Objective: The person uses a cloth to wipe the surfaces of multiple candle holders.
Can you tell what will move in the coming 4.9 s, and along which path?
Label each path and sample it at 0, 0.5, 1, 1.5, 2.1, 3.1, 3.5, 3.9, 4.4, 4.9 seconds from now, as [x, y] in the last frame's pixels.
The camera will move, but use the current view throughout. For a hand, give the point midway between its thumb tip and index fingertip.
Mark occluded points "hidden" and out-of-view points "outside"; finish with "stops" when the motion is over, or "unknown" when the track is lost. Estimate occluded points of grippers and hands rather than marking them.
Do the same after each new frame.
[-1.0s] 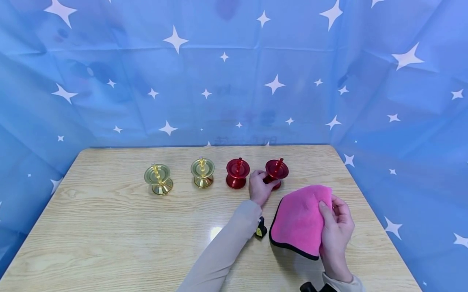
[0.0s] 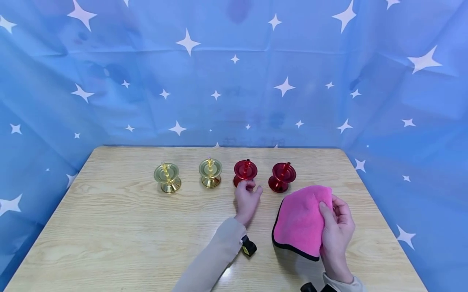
pink cloth with black trim: [301, 221] [298, 220] [298, 219] [298, 219] [295, 218] [279, 202] [282, 194] [279, 192] [271, 196] [272, 194]
red metal candle holder: [245, 173] [245, 173] [245, 174] [245, 174] [243, 175] [252, 183] [254, 183] [254, 181] [257, 180] [260, 180]
left hand: [264, 187] [248, 180] [249, 180] [250, 179] [250, 181] [258, 189] [261, 190] [261, 187] [263, 185] [265, 184]
right hand: [331, 199] [327, 197] [327, 197] [327, 198] [323, 196] [305, 180] [295, 170] [291, 174] [283, 181] [285, 178]

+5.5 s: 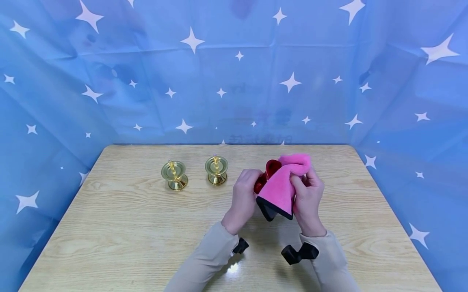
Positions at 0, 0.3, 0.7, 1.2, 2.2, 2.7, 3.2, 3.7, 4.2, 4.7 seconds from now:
pink cloth with black trim: [280, 187] [288, 179] [278, 188] [278, 193] [283, 195] [277, 201] [274, 198] [284, 189] [289, 175] [281, 192]
red metal candle holder: [268, 174] [263, 175] [262, 171] [266, 175] [259, 175] [260, 176] [257, 174] [256, 173] [260, 178] [261, 174]
right hand: [298, 166] [309, 169] [296, 173] [289, 174] [298, 172] [288, 173] [282, 181] [291, 181] [297, 173] [292, 184]

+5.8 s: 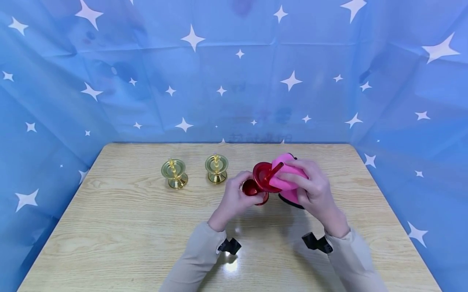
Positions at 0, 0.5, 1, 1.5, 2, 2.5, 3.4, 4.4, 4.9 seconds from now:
pink cloth with black trim: [288, 178] [283, 186] [285, 187] [275, 205] [278, 204] [277, 203] [277, 201] [276, 197] [277, 194]
red metal candle holder: [263, 181] [260, 175] [260, 174] [264, 169] [271, 168] [279, 165] [276, 162] [263, 157] [266, 160]
left hand: [269, 188] [267, 183] [265, 183] [270, 177] [276, 177] [275, 178] [270, 173] [260, 169] [262, 172]
right hand: [298, 178] [294, 180] [297, 170] [284, 180] [288, 180] [291, 177] [288, 176] [283, 176] [281, 168]

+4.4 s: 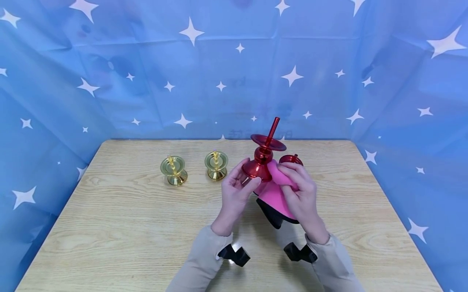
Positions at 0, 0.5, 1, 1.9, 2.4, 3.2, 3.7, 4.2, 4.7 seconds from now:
pink cloth with black trim: [277, 195] [278, 192] [273, 189] [271, 191] [269, 189] [268, 193] [269, 198] [267, 188] [270, 195]
left hand: [260, 167] [263, 170] [255, 166] [258, 168] [251, 165] stops
right hand: [284, 173] [281, 165] [282, 169] [280, 164] [276, 167] [275, 169] [272, 174] [273, 171] [277, 173]

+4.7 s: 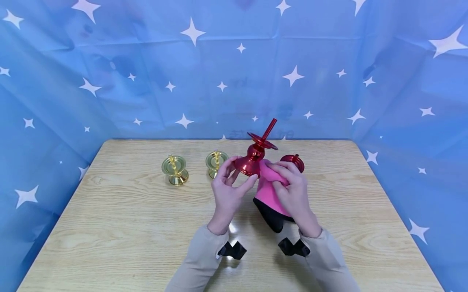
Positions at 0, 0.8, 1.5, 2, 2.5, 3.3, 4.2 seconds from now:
pink cloth with black trim: [271, 195] [269, 199] [269, 197] [269, 197] [268, 197] [270, 197] [286, 197]
left hand: [254, 166] [263, 169] [262, 168] [264, 168] [264, 168] [263, 167] [259, 164]
right hand: [277, 172] [280, 172] [282, 172] [282, 172] [280, 173] [283, 174] [302, 177]

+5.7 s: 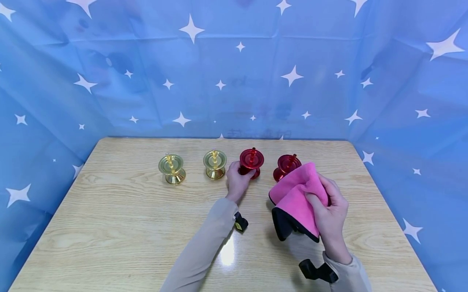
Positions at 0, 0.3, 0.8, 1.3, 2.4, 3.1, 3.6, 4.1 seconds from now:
left hand: [257, 166] [257, 167] [257, 167] [257, 168] [245, 177] [223, 177] [218, 172] [218, 172]
right hand: [317, 183] [316, 182] [316, 181] [314, 181] [309, 182] stops

